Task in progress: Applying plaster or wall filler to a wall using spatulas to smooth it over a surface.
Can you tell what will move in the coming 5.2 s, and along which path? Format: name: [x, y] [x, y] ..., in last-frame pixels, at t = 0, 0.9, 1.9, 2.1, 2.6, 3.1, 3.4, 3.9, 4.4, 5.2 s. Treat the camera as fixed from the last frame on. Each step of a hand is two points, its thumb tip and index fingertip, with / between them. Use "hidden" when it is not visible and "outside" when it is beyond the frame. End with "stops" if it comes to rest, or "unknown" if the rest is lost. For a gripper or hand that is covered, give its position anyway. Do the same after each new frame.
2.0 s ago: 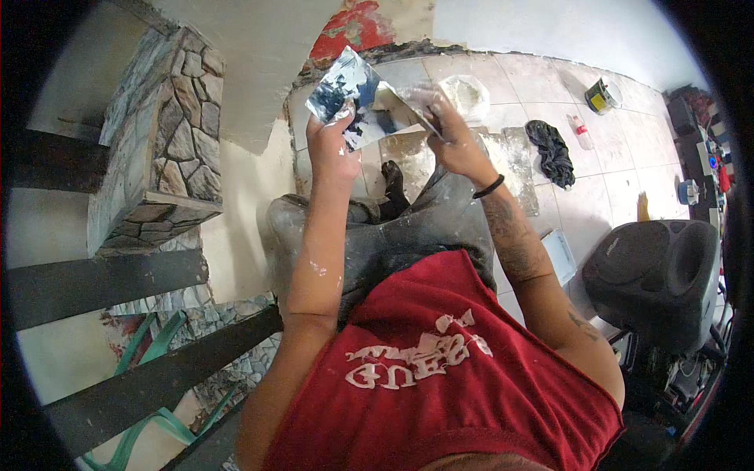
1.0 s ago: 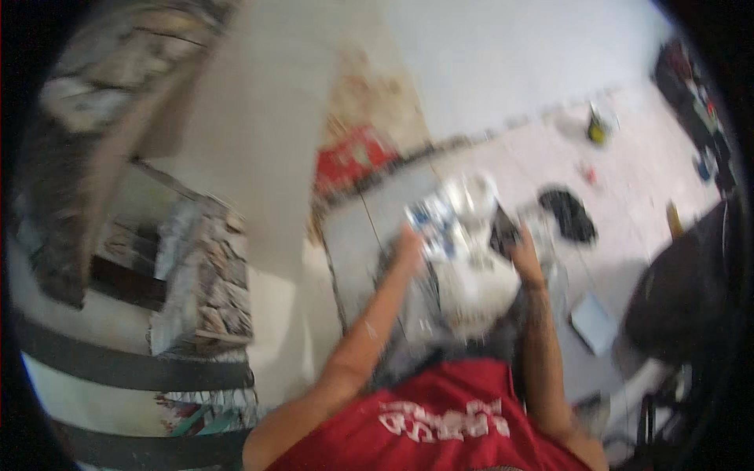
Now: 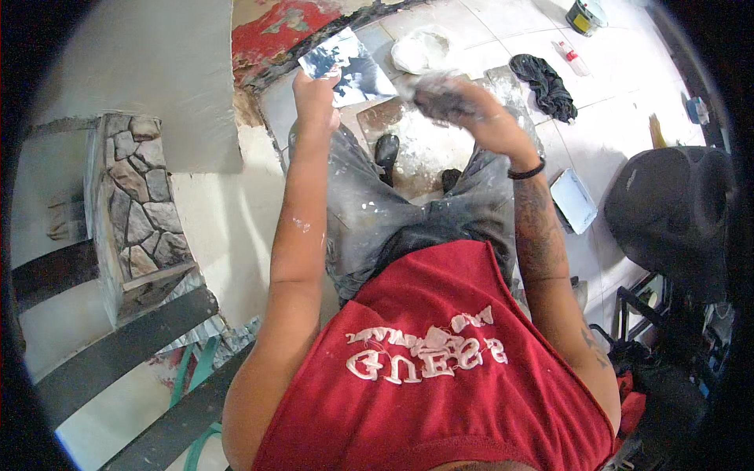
blue steel scraper blade with white plaster patches: [348, 71] [322, 59] [307, 124] stops
dark steel scraper blade smeared with plaster: [438, 101] [401, 145] hidden hidden hidden hidden hidden hidden hidden hidden
left hand: [340, 70]/[336, 59] [313, 61]/[306, 55] [302, 130]/[296, 113] stops
right hand: [448, 112]/[427, 85] [416, 139]/[386, 116] unknown

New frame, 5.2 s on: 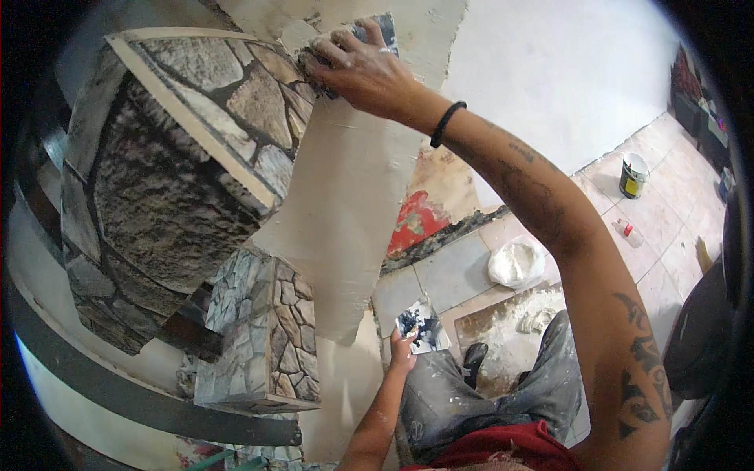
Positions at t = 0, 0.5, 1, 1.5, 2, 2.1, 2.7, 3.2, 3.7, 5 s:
blue steel scraper blade with white plaster patches: [422, 327] [422, 327] [419, 327] [421, 319] [433, 293] [446, 305] [371, 352] [344, 369] [348, 371] [488, 313]
dark steel scraper blade smeared with plaster: [351, 53] [369, 55] [348, 59] [416, 196] [483, 305] [493, 308] [557, 361] [544, 345] [544, 343] [536, 348]
left hand: [417, 332]/[413, 319] [417, 330]/[414, 318] [415, 333]/[407, 318] [419, 325]/[413, 312] [441, 305]/[431, 290] [442, 308]/[436, 294] [365, 346]/[366, 338] [340, 370]/[341, 366] [343, 367]/[339, 362] [486, 315]/[485, 307]
right hand: [341, 74]/[307, 63] [359, 74]/[324, 65] [344, 75]/[304, 66] [435, 214]/[401, 192] [495, 317]/[480, 289] [505, 324]/[485, 302] [562, 361]/[558, 355] [540, 346]/[538, 343] [542, 339]/[542, 339] [545, 364]/[533, 335]

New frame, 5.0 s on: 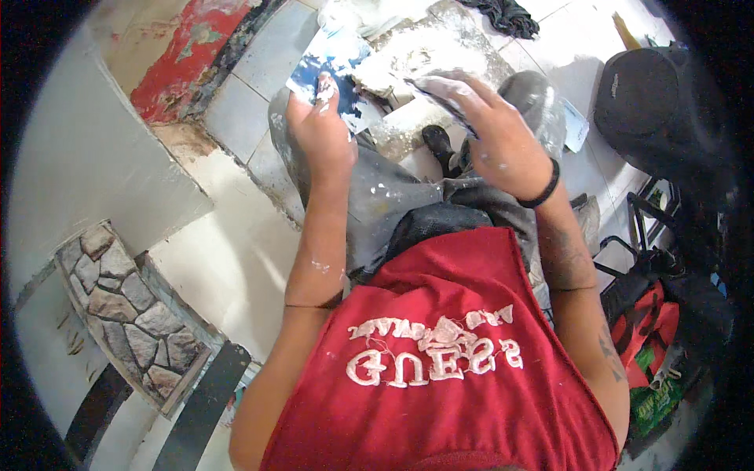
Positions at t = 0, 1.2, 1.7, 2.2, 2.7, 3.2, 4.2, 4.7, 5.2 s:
blue steel scraper blade with white plaster patches: [333, 73] [315, 99] [321, 110] [312, 105] [290, 104] [311, 112] [301, 113] [318, 108] [286, 107]
dark steel scraper blade smeared with plaster: [445, 104] [446, 71] [453, 84] [403, 139] [404, 127] [433, 89] [402, 108] [422, 104] [399, 140]
left hand: [331, 77]/[325, 66] [289, 103]/[284, 92] [318, 113]/[306, 99] [314, 106]/[305, 94] [288, 105]/[278, 95] [310, 116]/[299, 102] [294, 120]/[285, 112] [312, 109]/[302, 96] [288, 112]/[272, 100]
right hand: [471, 128]/[432, 84] [459, 87]/[454, 55] [471, 103]/[429, 70] [434, 147]/[379, 134] [432, 136]/[394, 129] [460, 104]/[413, 82] [436, 131]/[380, 104] [455, 123]/[401, 91] [432, 155]/[376, 140]

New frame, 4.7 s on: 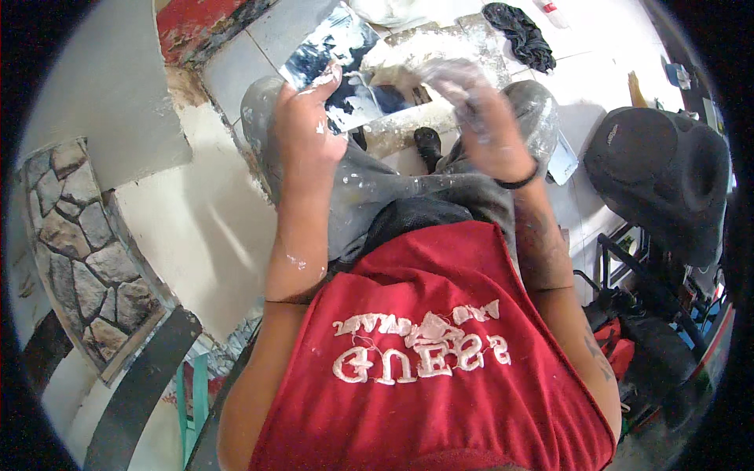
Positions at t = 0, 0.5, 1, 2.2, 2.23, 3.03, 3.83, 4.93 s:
blue steel scraper blade with white plaster patches: [342, 71] [311, 60] [294, 110] [255, 135] [253, 134] [247, 149] [259, 131] [257, 131]
dark steel scraper blade smeared with plaster: [448, 94] [412, 123] [437, 48] hidden hidden hidden hidden hidden
left hand: [336, 70]/[329, 55] [311, 65]/[298, 49] [276, 107]/[277, 92] [245, 141]/[236, 117] [247, 141]/[238, 117] [240, 158]/[230, 137] [256, 136]/[244, 117] [252, 141]/[241, 119]
right hand: [471, 121]/[435, 75] [440, 147]/[390, 118] [483, 26]/[451, 11] unknown

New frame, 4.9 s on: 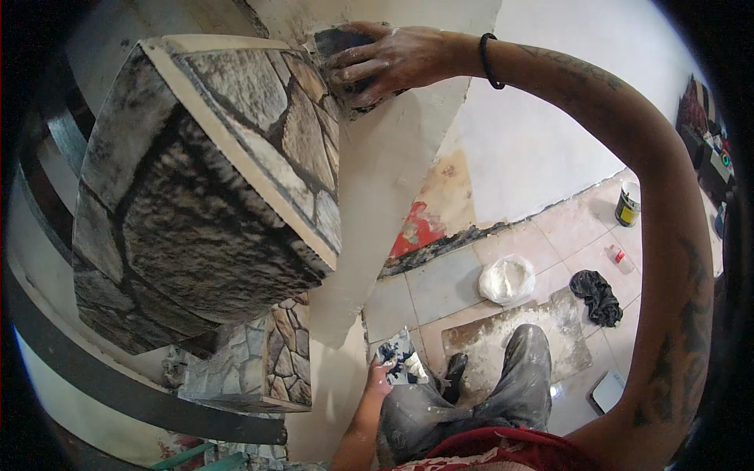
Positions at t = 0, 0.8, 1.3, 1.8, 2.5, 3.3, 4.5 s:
blue steel scraper blade with white plaster patches: [401, 359] [403, 358] [397, 358] [446, 270] [457, 300] [466, 322] [451, 324]
dark steel scraper blade smeared with plaster: [353, 66] [339, 47] [433, 6] [524, 262] [500, 308] [483, 334] [473, 342]
left hand: [396, 364]/[394, 347] [398, 362]/[395, 348] [393, 364]/[391, 348] [440, 283]/[431, 264] [453, 299]/[452, 286] [465, 316]/[469, 313] [447, 323]/[447, 314]
right hand: [378, 90]/[360, 100] [360, 64]/[342, 79] [457, 33]/[435, 36] [535, 292]/[540, 254] [512, 315]/[500, 296] [495, 345]/[480, 333] [497, 354]/[473, 336]

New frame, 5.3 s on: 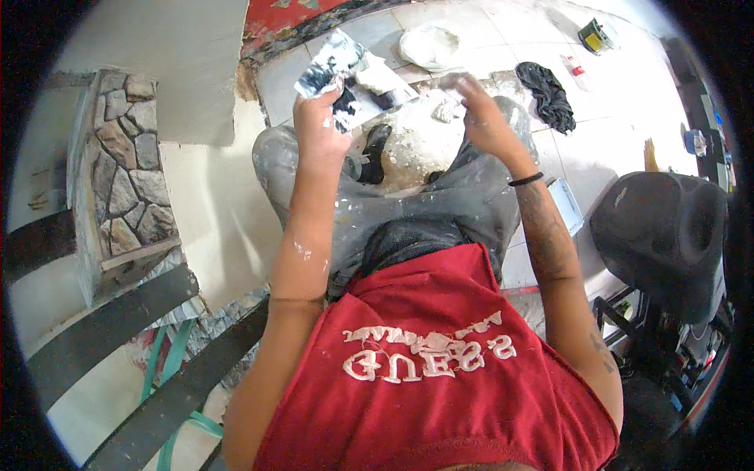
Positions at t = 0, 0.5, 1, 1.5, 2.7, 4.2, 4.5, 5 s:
blue steel scraper blade with white plaster patches: [352, 80] [324, 68] [342, 81] [327, 64] [293, 151] [300, 150] stops
dark steel scraper blade smeared with plaster: [454, 88] [384, 126] [424, 103] [388, 116] hidden hidden hidden hidden
left hand: [345, 78]/[342, 61] [324, 70]/[317, 59] [333, 79]/[328, 64] [325, 65]/[317, 55] [289, 158]/[284, 143] [297, 156]/[290, 144] stops
right hand: [473, 115]/[444, 87] [427, 139]/[389, 107] [449, 124]/[416, 88] [429, 138]/[395, 109] unknown

